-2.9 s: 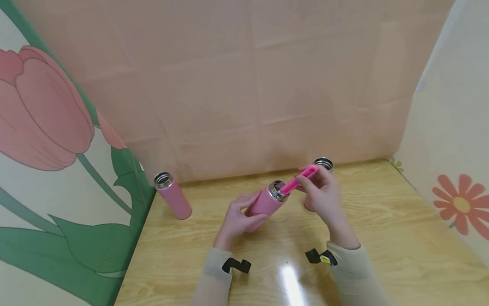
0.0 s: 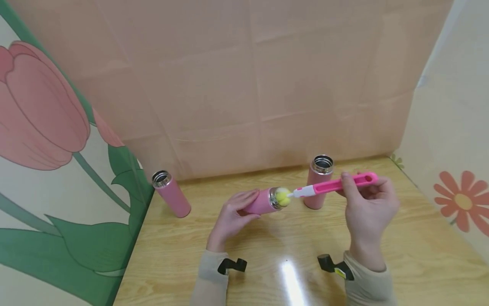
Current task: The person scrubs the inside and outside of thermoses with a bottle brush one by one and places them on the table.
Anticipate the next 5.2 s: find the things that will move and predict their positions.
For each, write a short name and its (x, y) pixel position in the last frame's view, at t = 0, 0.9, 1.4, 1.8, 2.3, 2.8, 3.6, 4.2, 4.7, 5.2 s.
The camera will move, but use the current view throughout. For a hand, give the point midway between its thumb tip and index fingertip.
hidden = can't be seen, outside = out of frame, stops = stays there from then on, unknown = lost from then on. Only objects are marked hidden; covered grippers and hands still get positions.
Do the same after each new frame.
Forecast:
pink thermos: (259, 203) (258, 206) (263, 211) (262, 209) (267, 205) (266, 204) (266, 210) (263, 211) (259, 212) (258, 212)
pink bottle brush with yellow sponge head: (319, 188) (308, 195) (286, 208) (279, 204) (284, 196) (284, 195) (314, 189) (318, 191) (320, 196) (319, 200)
right hand: (360, 176) (343, 189) (315, 207) (305, 201) (308, 187) (308, 187) (347, 175) (356, 178) (361, 184) (359, 193)

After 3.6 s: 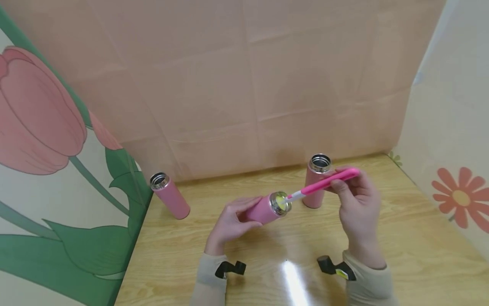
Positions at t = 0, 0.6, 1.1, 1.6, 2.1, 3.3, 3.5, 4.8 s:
pink thermos: (264, 210) (261, 211) (257, 212) (256, 213) (255, 209) (259, 209) (258, 208) (253, 206)
pink bottle brush with yellow sponge head: (311, 189) (314, 191) (316, 195) (315, 200) (308, 195) (292, 193) (299, 192) (315, 189)
left hand: (271, 211) (269, 212) (267, 213) (266, 214) (264, 210) (266, 210) (265, 209) (261, 207)
right hand: (343, 174) (352, 177) (357, 183) (355, 192) (342, 187) (319, 183) (329, 181) (355, 177)

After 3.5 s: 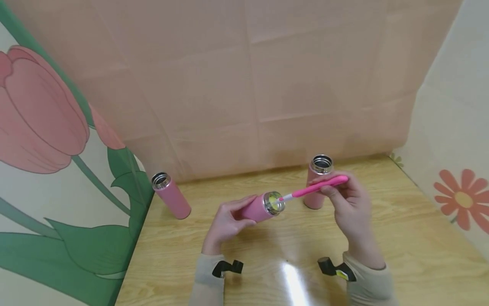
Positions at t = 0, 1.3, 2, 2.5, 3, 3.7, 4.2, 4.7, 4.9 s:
pink thermos: (259, 208) (254, 206) (251, 205) (248, 203) (247, 202) (250, 204) stops
pink bottle brush with yellow sponge head: (301, 192) (317, 189) (327, 187) (333, 185) (336, 178) (323, 180) (321, 178) (323, 175) (324, 175)
left hand: (266, 210) (263, 208) (261, 206) (256, 204) stops
right hand: (331, 182) (357, 177) (372, 174) (388, 172) (396, 167) (374, 166) stops

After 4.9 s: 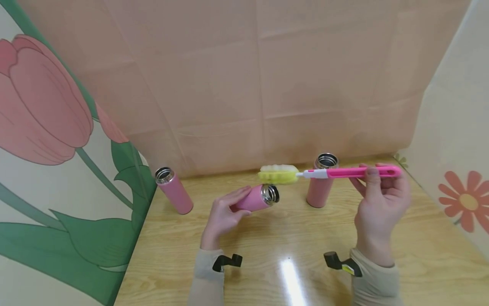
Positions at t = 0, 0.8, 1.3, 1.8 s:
pink thermos: (254, 199) (252, 197) (249, 194) (246, 191)
left hand: (260, 201) (259, 200) (255, 196) (253, 193)

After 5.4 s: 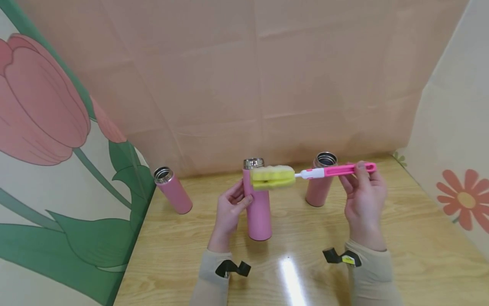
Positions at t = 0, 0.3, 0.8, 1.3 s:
pink bottle brush with yellow sponge head: (315, 173) (310, 178) (306, 188) (304, 201)
right hand: (368, 162) (360, 163) (350, 167) (342, 172)

